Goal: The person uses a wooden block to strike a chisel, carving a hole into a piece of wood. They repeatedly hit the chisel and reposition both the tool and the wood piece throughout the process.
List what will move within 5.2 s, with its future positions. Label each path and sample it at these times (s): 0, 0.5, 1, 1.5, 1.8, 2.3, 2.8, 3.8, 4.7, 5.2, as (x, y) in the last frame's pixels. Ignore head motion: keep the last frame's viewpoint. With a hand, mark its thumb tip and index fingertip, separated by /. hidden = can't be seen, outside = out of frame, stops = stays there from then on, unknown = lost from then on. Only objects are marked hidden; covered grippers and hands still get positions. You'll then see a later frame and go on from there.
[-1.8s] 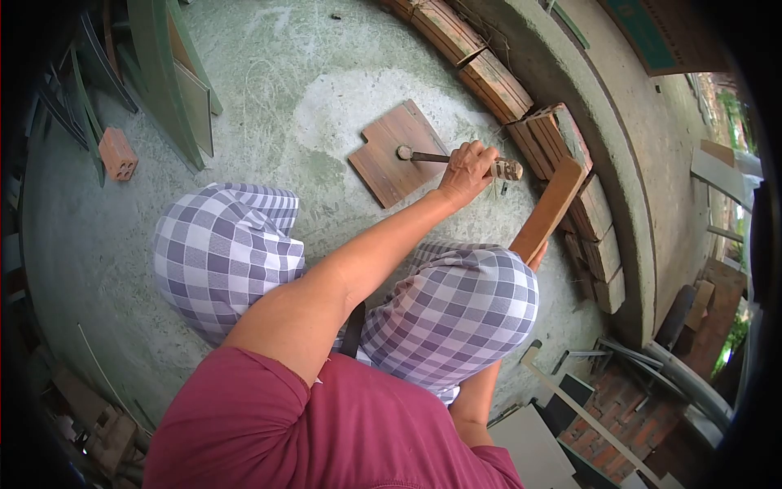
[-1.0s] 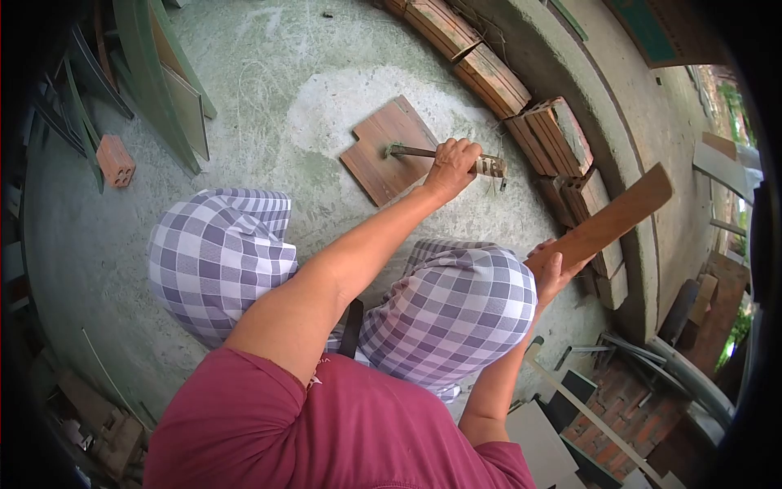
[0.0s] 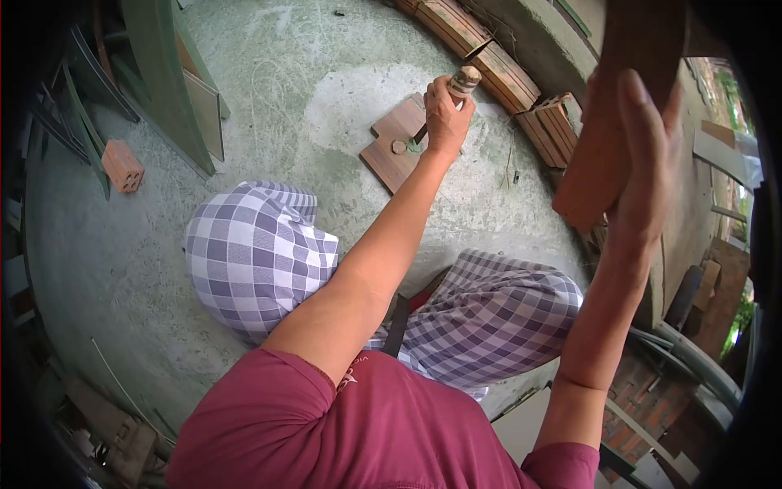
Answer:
chisel with wooden handle: (442, 109) (399, 81) (412, 90) (420, 102) (429, 109) (425, 120) (422, 111) (400, 93) (413, 101) (412, 102)
long wooden block: (627, 92) (581, 125) (569, 116) (598, 116) (485, 104) (478, 102) (463, 88) (502, 75) (547, 80) (550, 78)
left hand: (470, 98)/(453, 78) (410, 64)/(389, 56) (427, 73)/(403, 61) (438, 86)/(416, 73) (445, 89)/(428, 67) (448, 87)/(430, 69) (446, 81)/(426, 59) (414, 63)/(387, 58) (428, 77)/(398, 65) (425, 78)/(396, 65)
right hand: (641, 80)/(645, 50) (583, 85)/(614, 51) (566, 86)/(600, 48) (631, 120)/(657, 39) (488, 127)/(495, 70) (465, 114)/(474, 59) (461, 108)/(471, 62) (499, 98)/(511, 50) (544, 63)/(570, 7) (550, 66)/(568, 5)

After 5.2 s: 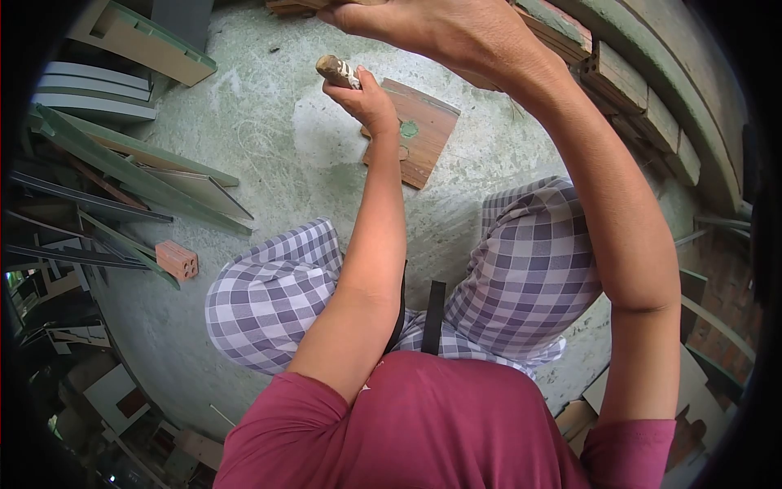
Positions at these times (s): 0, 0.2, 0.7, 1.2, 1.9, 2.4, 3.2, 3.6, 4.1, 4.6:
chisel with wooden handle: (364, 95) (364, 97) (376, 102) (379, 100) (347, 119) (346, 137) (356, 108) (360, 103) (374, 102) (359, 104)
long wooden block: (391, 15) (389, 12) (394, 72) (391, 73) (388, 54) (393, 45) (393, 46) (364, 9) (328, 28) (399, 40)
left hand: (360, 68)/(331, 73) (363, 70)/(332, 74) (380, 74)/(351, 73) (382, 75)/(353, 73) (328, 103)/(313, 110) (316, 126)/(313, 138) (331, 79)/(320, 87) (350, 76)/(326, 85) (372, 74)/(340, 79) (340, 79)/(323, 88)
right hand: (357, 14)/outside (348, 12)/outside (401, 84)/(377, 27) (395, 87)/(366, 34) (386, 84)/(368, 22) (389, 72)/(375, 9) (394, 70)/(376, 12) (355, 43)/outside (342, 65)/(326, 1) (381, 69)/(381, 4)

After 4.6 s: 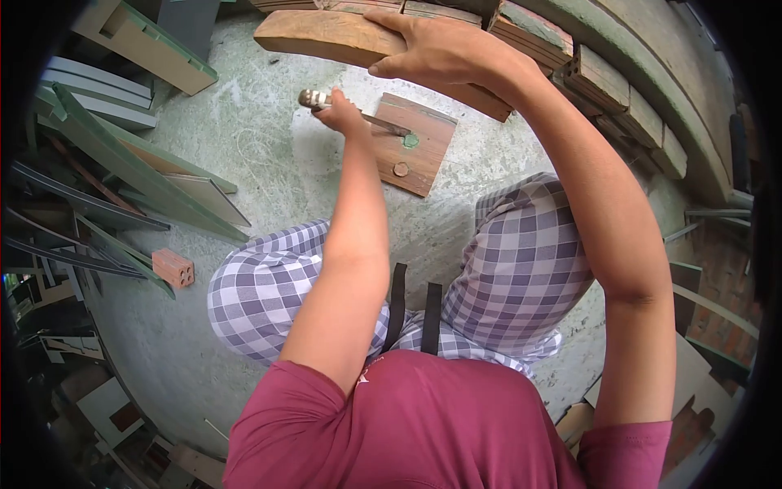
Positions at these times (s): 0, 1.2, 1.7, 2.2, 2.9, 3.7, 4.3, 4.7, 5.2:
chisel with wooden handle: (353, 114) (399, 93) (408, 93) (421, 89) (419, 91) (424, 93) (411, 97) (302, 93) (292, 117)
long wooden block: (391, 49) (414, 23) (408, 23) (536, 35) (479, 70) outside (536, 22) (465, 56) (474, 44)
notched wooden panel: (411, 143) (411, 143) (411, 143) (411, 143) (411, 143) (411, 143) (411, 143) (340, 121) (348, 119)
small round wooden disc: (401, 169) (401, 169) (401, 169) (401, 169) (401, 169) hidden hidden (331, 146) (345, 142)
left hand: (336, 89)/(319, 98) (411, 63)/(397, 62) (427, 72)/(418, 67) (448, 77)/(437, 67) (439, 73)/(426, 63) (443, 86)/(434, 76) (427, 87)/(417, 77) (310, 72)/(296, 72) (297, 95)/(277, 99)
right hand: (374, 76)/(374, 16) (407, 34)/outside (400, 39)/outside (513, 27)/outside (470, 84)/(474, 41) unknown

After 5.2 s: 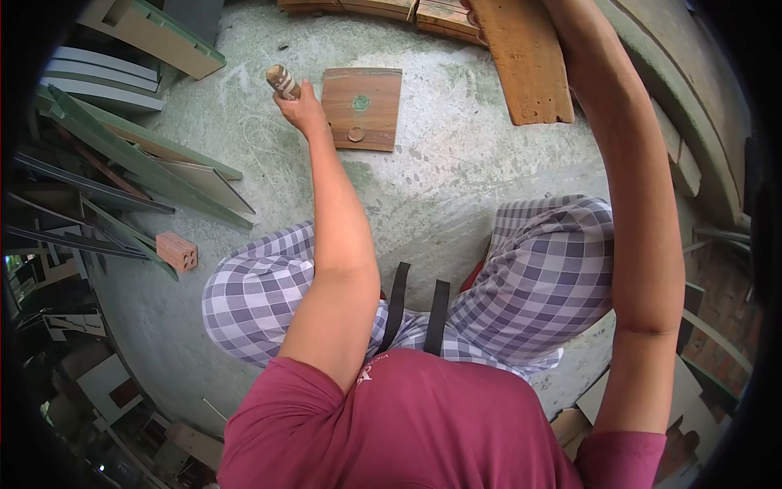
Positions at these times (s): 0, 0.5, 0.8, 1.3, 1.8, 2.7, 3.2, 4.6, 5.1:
chisel with wooden handle: (299, 104) (359, 63) (386, 77) (400, 74) (426, 72) (372, 73) (370, 84) (369, 91) (370, 91)
long wooden block: (519, 37) (528, 26) (515, 23) (566, 11) (519, 43) outside (479, 20) (387, 24) (424, 34)
notched wooden panel: (360, 109) (396, 126) (404, 131) stops
small round wooden disc: (356, 134) (420, 153) (428, 156) stops
left hand: (306, 80)/(285, 84) (371, 40)/(355, 41) (402, 54)/(390, 56) (416, 61)/(407, 55) (451, 64)/(441, 49) (387, 53)/(375, 51) (376, 59)/(362, 57) (377, 62)/(352, 57) (377, 60)/(352, 58)

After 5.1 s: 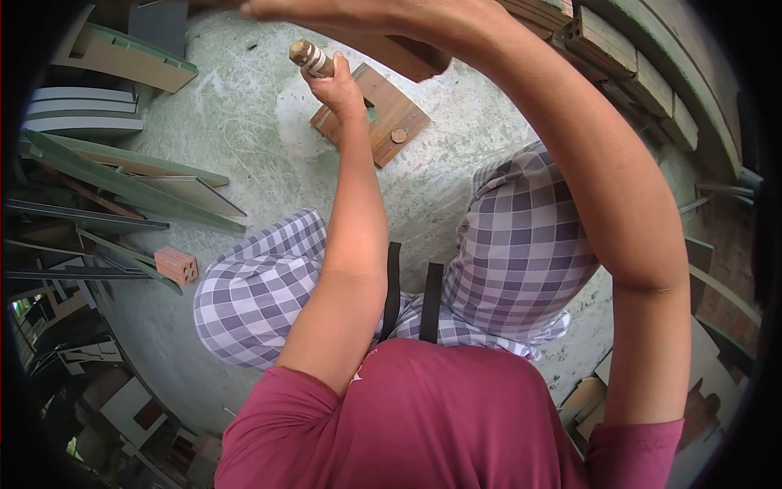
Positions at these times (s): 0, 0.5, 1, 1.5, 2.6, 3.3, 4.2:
chisel with wooden handle: (335, 82) (337, 80) (337, 80) (334, 82) (360, 80) (318, 92) (341, 103)
long wooden block: (348, 27) (315, 18) (302, 17) (327, 39) (339, 20) (309, 14) (340, 55)
left hand: (337, 51)/(313, 53) (337, 51)/(312, 50) (337, 50)/(313, 52) (335, 52)/(311, 53) (347, 40)/(338, 39) (311, 62)/(288, 74) (329, 76)/(304, 85)
right hand: (284, 0)/outside (277, 14)/outside (285, 50)/outside (315, 61)/(304, 17) (343, 42)/outside (303, 41)/outside (334, 72)/(297, 26)

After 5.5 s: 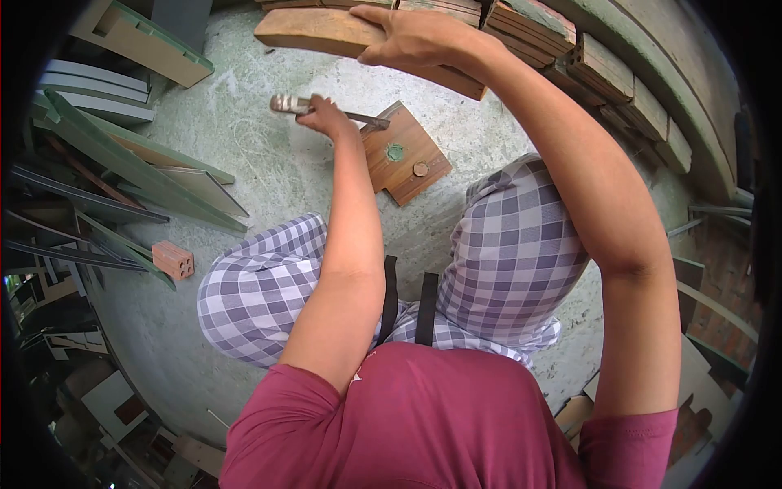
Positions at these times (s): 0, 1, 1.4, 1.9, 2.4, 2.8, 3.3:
chisel with wooden handle: (330, 112) (310, 64) (305, 94) (305, 93) (314, 88) stops
long wooden block: (373, 40) (416, 16) (391, 18) (381, 20) (353, 23) (328, 24) (353, 44)
notched wooden panel: (397, 154) (342, 122) stops
small round wooden disc: (420, 169) (352, 95) stops
left hand: (313, 95)/(307, 105) (313, 40)/(297, 42) (302, 68)/(289, 75) (302, 69)/(291, 74) (319, 67)/(305, 67) (321, 66)/(305, 66) (316, 55)/(303, 57)
right hand: (368, 59)/(359, 13) (393, 12)/outside (373, 23)/outside (367, 33)/outside (313, 35)/outside (298, 32)/outside (351, 67)/(344, 15)

